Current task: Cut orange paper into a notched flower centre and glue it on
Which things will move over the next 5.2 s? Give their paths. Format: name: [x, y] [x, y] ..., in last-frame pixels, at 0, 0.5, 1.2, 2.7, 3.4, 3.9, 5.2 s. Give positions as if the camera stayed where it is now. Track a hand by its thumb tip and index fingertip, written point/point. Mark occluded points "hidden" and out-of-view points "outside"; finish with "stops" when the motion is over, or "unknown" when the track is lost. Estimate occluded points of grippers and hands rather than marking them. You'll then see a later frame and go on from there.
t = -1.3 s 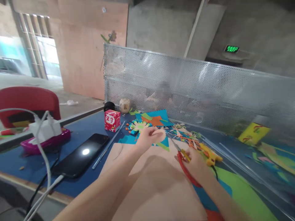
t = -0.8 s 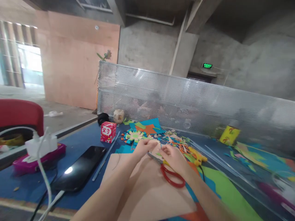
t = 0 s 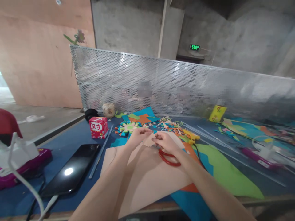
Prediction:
small notched pale orange paper circle: [149, 140] [154, 137] [154, 142] [155, 145] [154, 151] hidden [151, 151]
small lime green paper piece: [134, 117] [134, 117] [134, 117] [134, 117] [134, 117] hidden [154, 129]
left hand: [153, 132]/[153, 133] [155, 148]/[144, 140] [153, 137]/[151, 132] [153, 140]/[156, 140] [153, 146]/[155, 147] [152, 147]/[152, 144] [144, 128]/[146, 128]

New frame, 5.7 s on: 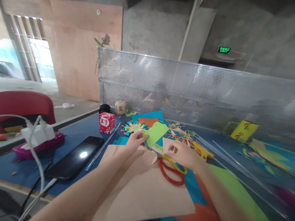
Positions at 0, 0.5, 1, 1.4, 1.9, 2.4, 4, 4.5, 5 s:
small lime green paper piece: [155, 133] [154, 137] [168, 143] [192, 144] [187, 149] [185, 148] [180, 158] [175, 158] [174, 161]
left hand: [151, 136]/[147, 138] [147, 131]/[146, 136] [159, 139]/[161, 145] [199, 216]/[200, 214] [169, 157]/[178, 147] [171, 154]/[181, 133] [171, 157]/[173, 153] [155, 141]/[164, 141] [154, 136]/[161, 131]
right hand: [167, 151]/[168, 148] [167, 163]/[169, 161] [170, 139]/[173, 134] [193, 142]/[197, 138] [183, 155]/[190, 150] [181, 150]/[185, 152] [183, 156]/[178, 160] [175, 160]/[173, 156] [172, 152]/[170, 149]

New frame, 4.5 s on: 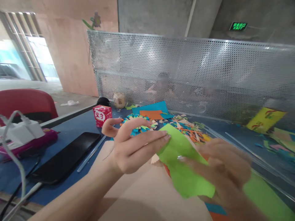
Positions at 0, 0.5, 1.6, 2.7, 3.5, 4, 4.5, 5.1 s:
small lime green paper piece: [184, 163] [183, 168] [182, 171] [180, 168] [179, 169] [176, 155] [176, 173] [177, 170]
left hand: [155, 136]/[168, 137] [154, 130]/[163, 123] unknown
right hand: [184, 163]/[181, 158] [180, 151]/[176, 148] [181, 161]/[190, 177] [181, 156]/[178, 163] [182, 154]/[186, 169] [181, 151]/[185, 169] [179, 152]/[189, 173] [179, 153]/[189, 172]

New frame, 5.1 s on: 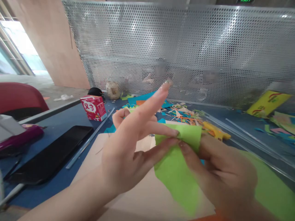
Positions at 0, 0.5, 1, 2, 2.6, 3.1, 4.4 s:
small lime green paper piece: [179, 167] [176, 168] [179, 170] [177, 168] [178, 168] [178, 167] [181, 177]
right hand: [180, 145]/[193, 166] [179, 145]/[187, 164] [182, 145]/[180, 156] [182, 144]/[192, 164] [182, 144]/[187, 159] [184, 144]/[178, 151] [181, 146]/[174, 160]

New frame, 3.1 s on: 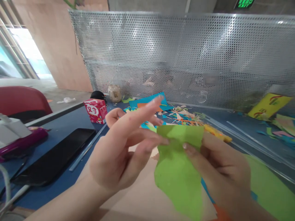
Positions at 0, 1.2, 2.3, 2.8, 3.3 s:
small lime green paper piece: [179, 169] [181, 179] [180, 181] [179, 190] [180, 188]
left hand: [159, 141]/[167, 99] [175, 149]/[178, 107] [163, 139]/[191, 123] [170, 157]/[192, 148] [166, 154]/[184, 138]
right hand: [184, 147]/[179, 154] [181, 149]/[175, 162] [179, 152]/[194, 174] [180, 158]/[191, 178] [175, 155]/[189, 174]

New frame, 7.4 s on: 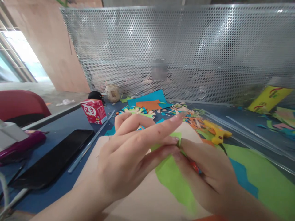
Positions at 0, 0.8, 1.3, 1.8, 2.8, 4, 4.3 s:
small lime green paper piece: [175, 173] [173, 165] [172, 172] [176, 183] [174, 173] [173, 161] [174, 160]
right hand: [175, 154]/[181, 170] [177, 148]/[182, 166] [175, 155]/[179, 169] [175, 152]/[178, 170] [176, 153]/[182, 170] [179, 150]/[178, 165] [182, 150]/[179, 165]

